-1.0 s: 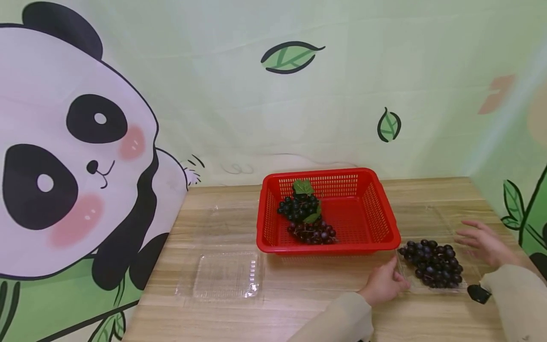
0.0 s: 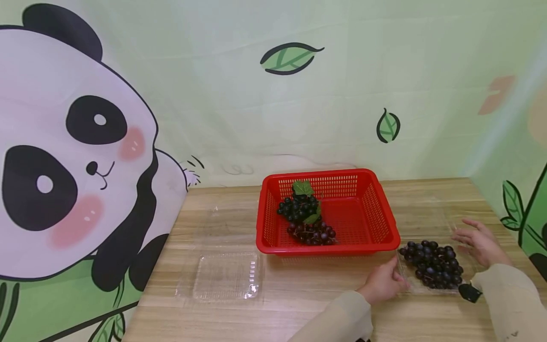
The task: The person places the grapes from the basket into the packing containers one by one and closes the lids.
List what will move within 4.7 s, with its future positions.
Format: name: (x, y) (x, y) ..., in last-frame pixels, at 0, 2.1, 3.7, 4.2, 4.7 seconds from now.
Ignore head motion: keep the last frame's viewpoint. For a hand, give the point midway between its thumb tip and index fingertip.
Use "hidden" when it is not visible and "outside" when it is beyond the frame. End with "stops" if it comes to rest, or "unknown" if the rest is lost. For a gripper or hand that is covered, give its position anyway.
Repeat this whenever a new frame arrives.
left hand: (390, 261) (393, 260) (391, 254) (389, 252) (387, 250)

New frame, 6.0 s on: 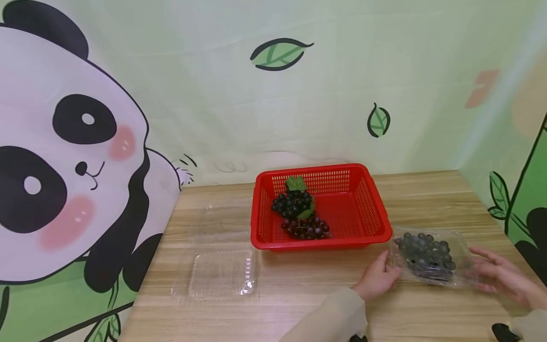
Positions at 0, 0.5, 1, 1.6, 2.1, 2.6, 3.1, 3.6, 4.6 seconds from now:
right hand: (452, 251) (450, 249) (451, 251) (451, 250) (448, 247) (447, 245) (451, 258) (449, 262) (451, 258)

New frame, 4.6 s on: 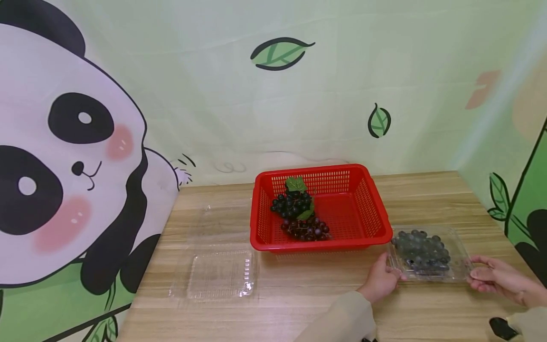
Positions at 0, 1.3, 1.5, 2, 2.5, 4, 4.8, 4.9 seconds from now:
clear plastic clamshell container with dark grapes: (428, 254) (428, 252) (428, 252) (427, 245) (425, 238) (424, 229) stops
left hand: (381, 253) (386, 262) (389, 264) (388, 259) (387, 252) (374, 253) (351, 254) (349, 253)
right hand: (452, 259) (448, 251) (447, 251) (444, 243) (440, 239) unknown

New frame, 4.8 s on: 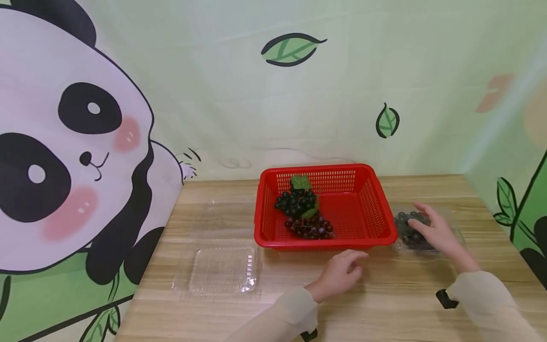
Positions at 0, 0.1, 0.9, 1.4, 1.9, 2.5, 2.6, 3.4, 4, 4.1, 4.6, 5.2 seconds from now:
left hand: (354, 254) (352, 252) (348, 245) (336, 221) (322, 210) (310, 213) (308, 214) (305, 218) stops
right hand: (398, 207) (391, 207) (374, 210) stops

